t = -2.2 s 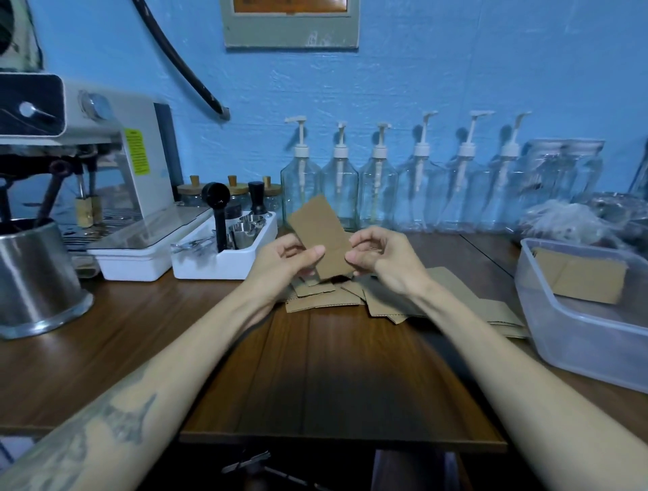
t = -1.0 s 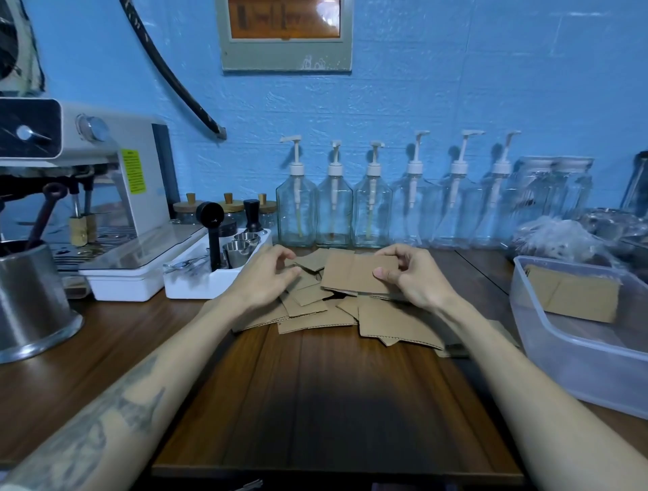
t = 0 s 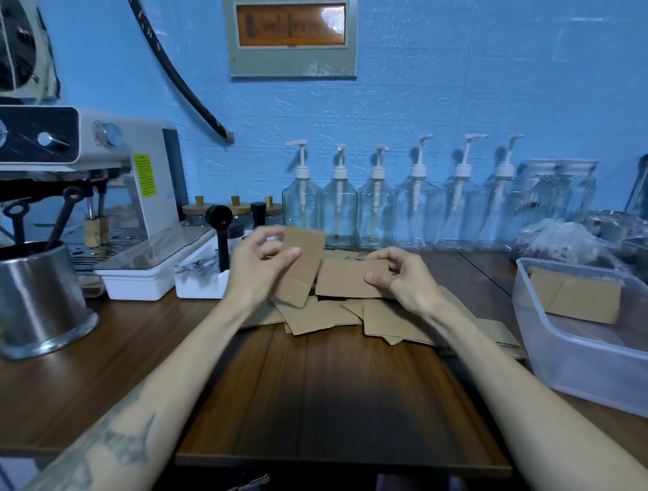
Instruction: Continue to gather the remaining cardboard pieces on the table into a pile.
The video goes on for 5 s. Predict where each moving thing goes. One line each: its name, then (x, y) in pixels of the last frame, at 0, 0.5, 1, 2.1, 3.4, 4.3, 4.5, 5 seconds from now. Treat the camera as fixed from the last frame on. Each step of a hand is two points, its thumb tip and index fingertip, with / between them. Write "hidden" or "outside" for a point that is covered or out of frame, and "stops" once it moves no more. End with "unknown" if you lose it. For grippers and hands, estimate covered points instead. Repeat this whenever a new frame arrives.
stack of brown cardboard pieces: (350, 278) (338, 290) (337, 287) (350, 279) (335, 281) (371, 270) (355, 274) (353, 280)
brown cardboard piece: hidden hidden hidden (285, 318) (285, 318) (285, 318) (283, 311) (281, 301)
left hand: (298, 251)/(288, 229) (324, 292)/(322, 263) (323, 278)/(317, 264) (317, 260)/(311, 253) (326, 274)/(323, 258) (307, 285)/(304, 277) (295, 302)/(292, 283) (288, 307)/(282, 258)
right hand: (365, 275)/(366, 260) (367, 280)/(343, 272) (352, 285)/(345, 269) (366, 278)/(359, 261) (356, 279)/(347, 258) (394, 270)/(387, 252) (377, 274)/(370, 254) (375, 279)/(367, 258)

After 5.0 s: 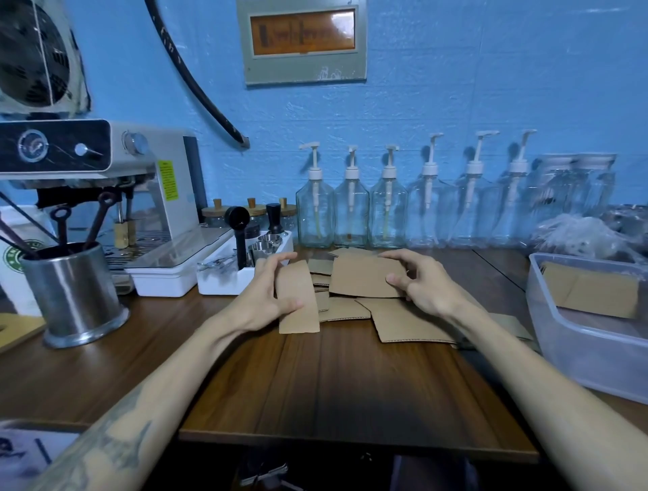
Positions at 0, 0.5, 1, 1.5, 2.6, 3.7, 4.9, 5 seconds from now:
stack of brown cardboard pieces: (366, 276) (351, 287) (345, 290) (348, 284) (356, 284) (359, 289) (324, 297) (325, 297)
brown cardboard piece: hidden hidden hidden (299, 306) (275, 299) (314, 288) hidden hidden
left hand: (303, 302)/(296, 255) (331, 295)/(341, 269) (333, 292)/(327, 262) (300, 292)/(294, 276) (268, 312)/(268, 276) (301, 282)/(311, 268) (317, 297)/(318, 270) (307, 288)/(303, 267)
right hand: (386, 275)/(378, 254) (380, 282)/(365, 262) (361, 290)/(352, 266) (368, 287)/(360, 260) (376, 286)/(367, 262) (372, 288)/(359, 262) (340, 293)/(328, 271) (344, 290)/(333, 270)

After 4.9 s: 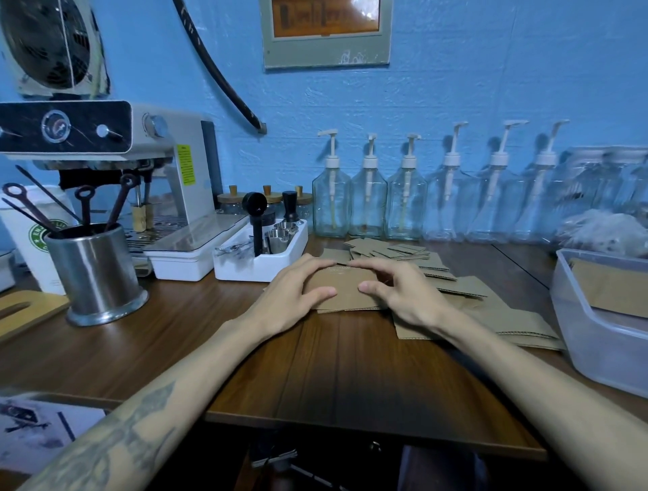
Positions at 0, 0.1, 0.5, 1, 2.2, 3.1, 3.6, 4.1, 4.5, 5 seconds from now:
stack of brown cardboard pieces: (342, 286) (343, 286) (367, 276) (370, 276) (345, 287) (334, 289) (334, 289) (335, 288) (319, 289) (332, 292)
brown cardboard piece: (417, 328) (417, 328) (417, 328) (417, 328) (417, 328) (417, 328) (426, 331) (408, 313) (359, 278) hidden
left hand: (335, 286)/(336, 258) (325, 277)/(322, 255) (298, 287)/(281, 284) (291, 302)/(281, 265) (336, 290)/(326, 247) (326, 298)/(330, 266) (322, 298)/(324, 261) (318, 300)/(323, 262) (322, 284)/(323, 260) (324, 296)/(325, 271)
right hand: (358, 283)/(346, 260) (362, 280)/(351, 259) (387, 273)/(377, 254) (391, 272)/(380, 252) (372, 272)/(351, 260) (360, 293)/(346, 256) (408, 329)/(401, 298) (391, 298)/(373, 277) (382, 259)/(392, 247) (354, 285)/(364, 245)

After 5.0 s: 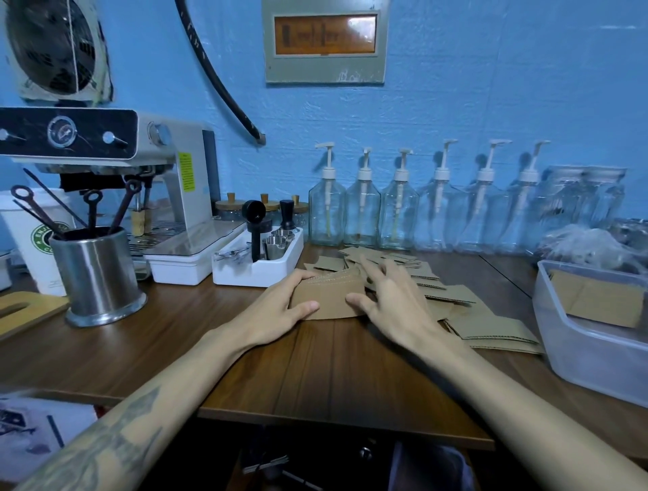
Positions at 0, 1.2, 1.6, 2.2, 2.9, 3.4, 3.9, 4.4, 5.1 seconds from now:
brown cardboard piece: hidden hidden hidden hidden hidden hidden (396, 259) (370, 233) hidden
left hand: (320, 301)/(321, 277) (318, 299)/(317, 277) (312, 289)/(312, 271) (315, 289)/(313, 270) (316, 290)/(315, 273) (316, 290)/(314, 274) stops
right hand: (349, 291)/(359, 253) (408, 279)/(405, 273) (397, 258)/(393, 255) (383, 262)/(387, 263) (388, 269)/(398, 255) (390, 260)/(397, 265) (383, 265)/(400, 243) (398, 229)/(403, 207) (341, 289)/(332, 257)

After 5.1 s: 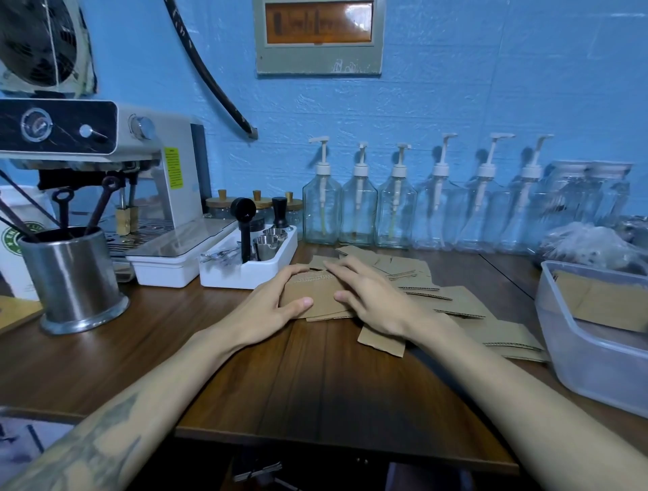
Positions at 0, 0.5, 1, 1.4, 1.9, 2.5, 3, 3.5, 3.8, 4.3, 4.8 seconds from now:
stack of brown cardboard pieces: (317, 294) (319, 291) (320, 290) (321, 291) (296, 291) (311, 295) (307, 294) (306, 290) (305, 298) (311, 300) (314, 299)
brown cardboard piece: hidden hidden (386, 268) (385, 258) (330, 293) hidden hidden hidden hidden hidden hidden
left hand: (311, 298)/(311, 270) (302, 297)/(301, 276) (304, 296)/(302, 276) (304, 298)/(302, 275) (312, 320)/(301, 276) (305, 300)/(304, 272) (302, 296)/(299, 276) (301, 293)/(301, 273) (305, 300)/(299, 279) (297, 302)/(293, 282) (299, 305)/(299, 279)
right hand: (334, 292)/(324, 258) (376, 260)/(377, 250) (371, 271)/(391, 254) (401, 246)/(402, 231) (351, 283)/(350, 251) (324, 286)/(317, 248) (315, 288)/(308, 262) (316, 285)/(308, 262) (315, 293)/(309, 269) (381, 258)/(377, 256) (385, 279)/(374, 262)

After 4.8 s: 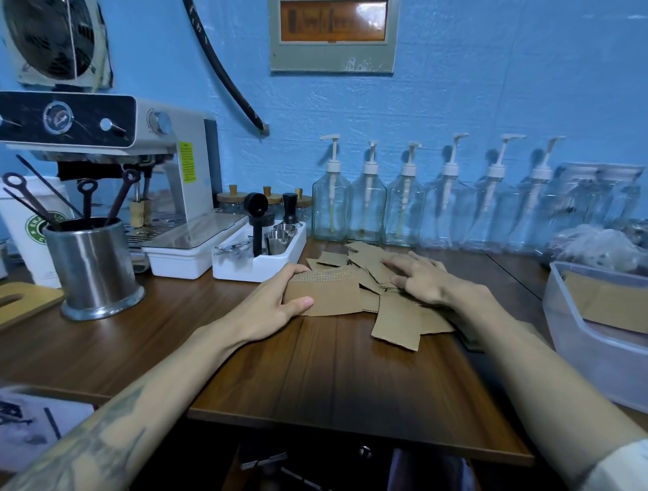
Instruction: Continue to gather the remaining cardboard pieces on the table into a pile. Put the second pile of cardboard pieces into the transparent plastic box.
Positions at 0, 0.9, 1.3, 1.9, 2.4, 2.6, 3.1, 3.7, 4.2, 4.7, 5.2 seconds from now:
stack of brown cardboard pieces: (325, 293) (324, 296) (316, 295) (312, 295) (375, 264) (449, 250) (640, 286) (604, 309) (607, 309) (612, 310) (614, 315)
brown cardboard piece: (381, 267) (342, 255) hidden hidden hidden hidden hidden hidden hidden hidden hidden
left hand: (311, 298)/(311, 274) (315, 307)/(303, 270) (315, 298)/(306, 276) (312, 297)/(305, 269) (360, 295)/(343, 251) (426, 296)/(409, 258) (583, 292)/(549, 274) (582, 313)/(570, 286) (600, 300)/(569, 287) (569, 293)/(556, 285) (532, 275)/(526, 269)
right hand: (393, 276)/(382, 259) (353, 245)/(345, 228) (321, 294)/(317, 257) (317, 294)/(313, 265) (384, 262)/(383, 235) (459, 250)/(456, 224) outside (609, 309)/(599, 283) (612, 313)/(601, 281) (612, 305)/(602, 282) (604, 292)/(603, 267)

